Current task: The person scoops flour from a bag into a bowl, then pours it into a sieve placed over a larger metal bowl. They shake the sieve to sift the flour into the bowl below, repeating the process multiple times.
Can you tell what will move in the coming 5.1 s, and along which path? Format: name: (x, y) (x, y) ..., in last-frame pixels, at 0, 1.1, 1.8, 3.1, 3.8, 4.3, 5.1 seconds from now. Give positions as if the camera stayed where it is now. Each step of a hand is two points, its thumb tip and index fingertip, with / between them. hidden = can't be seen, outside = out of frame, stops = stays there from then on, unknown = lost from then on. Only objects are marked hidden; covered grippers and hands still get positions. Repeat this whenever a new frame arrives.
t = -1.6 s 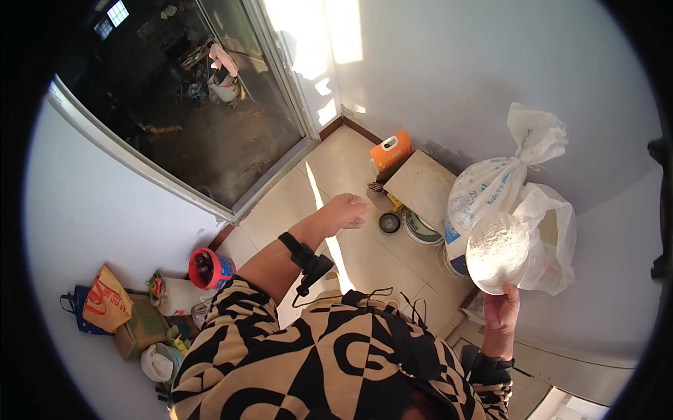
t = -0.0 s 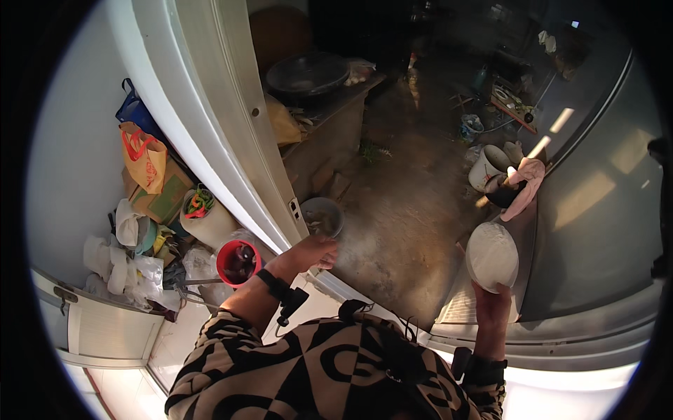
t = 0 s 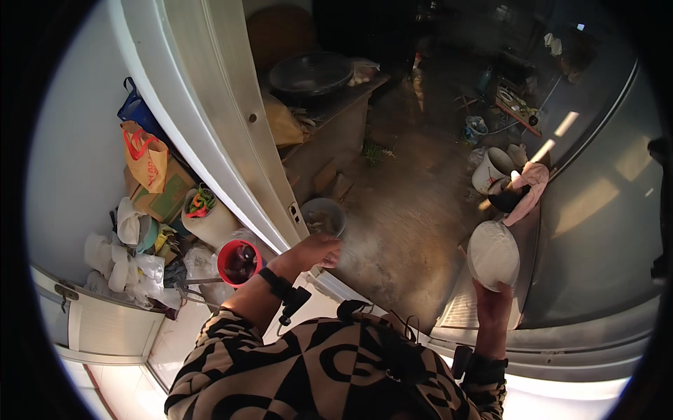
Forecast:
small white bowl: (493, 255) (408, 77) (328, 74) (316, 57) (332, 56) stops
left hand: (340, 243)/(340, 244) (337, 107)/(336, 112) (313, 93)/(308, 101) (313, 110)/(306, 115) (313, 103)/(310, 106) (311, 99)/(311, 102) (304, 96)/(301, 103)
right hand: (500, 283)/(500, 264) (424, 81)/(415, 82) (335, 68)/(334, 74) (327, 50)/(323, 56) (337, 61)/(341, 61) (325, 67)/(318, 68) (326, 77)/(323, 80)

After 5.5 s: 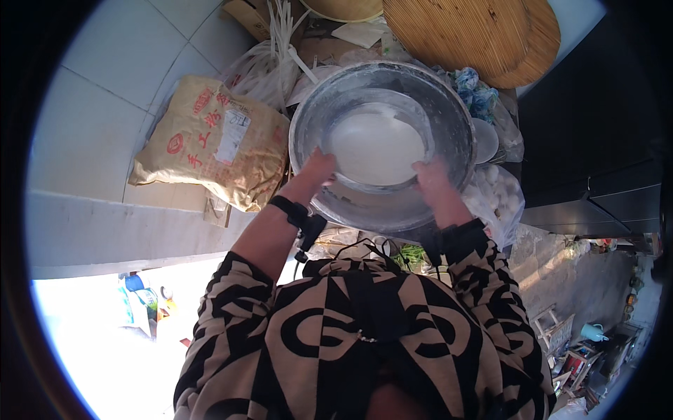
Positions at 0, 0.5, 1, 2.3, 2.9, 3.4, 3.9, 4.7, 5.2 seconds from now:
round metal sieve: (377, 140) (381, 150) (395, 131) (384, 134) (379, 126) (395, 116) (384, 128) (390, 115) (371, 130)
left hand: (336, 157)/(329, 151) (329, 154)/(315, 126) (369, 168)/(338, 150) unknown
right hand: (415, 166)/(420, 158) (419, 166)/(429, 150) (418, 163)/(442, 150) (421, 168)/(442, 148) (419, 159)/(436, 144) (409, 162)/(423, 155) (419, 160)/(434, 147) (417, 159)/(428, 146) (418, 158)/(426, 137)

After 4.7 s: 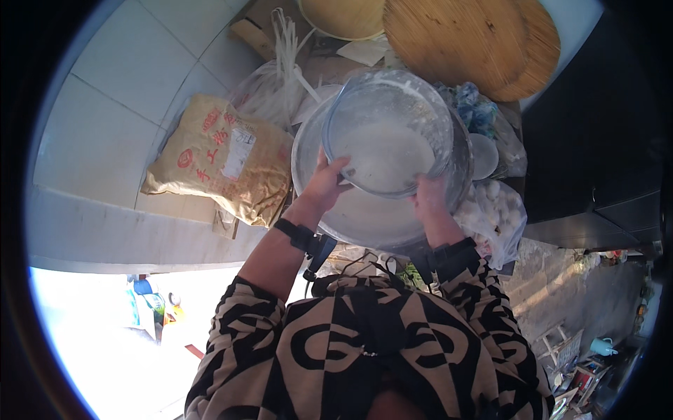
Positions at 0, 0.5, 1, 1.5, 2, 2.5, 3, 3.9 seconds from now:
round metal sieve: (388, 133) (365, 151) (212, 291) (240, 307) (249, 309) (237, 296) (219, 310) (291, 98)
left hand: (345, 152)/(328, 144) (323, 178)/(319, 162) (220, 288)/(231, 273) (228, 301)/(242, 300) (240, 296)/(259, 301) (226, 310)/(236, 309) (214, 309)/(228, 302) (196, 324)/(208, 298)
right hand: (416, 176)/(427, 163) (415, 175)/(424, 154) (292, 301)/(287, 270) (267, 297)/(287, 280) (267, 297)/(287, 282) (264, 294)/(283, 275) (256, 299)/(270, 282) (311, 80)/(331, 62)

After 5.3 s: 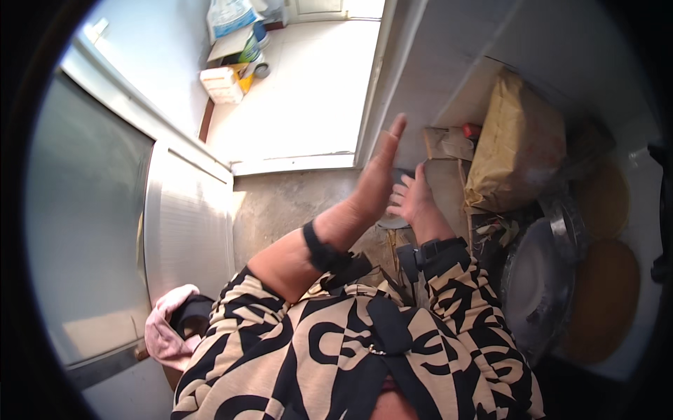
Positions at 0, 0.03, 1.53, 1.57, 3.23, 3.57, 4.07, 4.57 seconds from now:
pink towel: (168, 325) (168, 325) (168, 325) (168, 325) (142, 415) (158, 401) (166, 413) (155, 405)
left hand: (400, 154)/(409, 135) (407, 165)/(407, 132) (140, 409)/(123, 394) (141, 412)/(124, 398) unknown
right hand: (415, 150)/(387, 158) (413, 152)/(381, 163) (191, 288)/(188, 271) (189, 286)/(184, 269) (150, 394)/(146, 385) (152, 378)/(155, 372) (169, 401)/(162, 395) (154, 378)/(149, 374)

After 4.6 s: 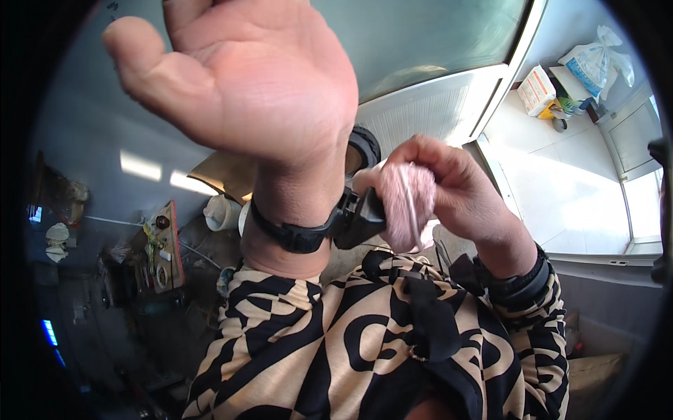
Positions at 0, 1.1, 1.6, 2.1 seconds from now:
pink towel: (406, 205) (435, 217) (452, 222) (456, 209)
left hand: (110, 75)/outside (436, 213)/(469, 192) (455, 227)/(479, 219) (467, 222)/(480, 215)
right hand: (405, 175)/(397, 160) (579, 65)/(567, 64) (586, 82)/(585, 84) (599, 84)/(595, 83)

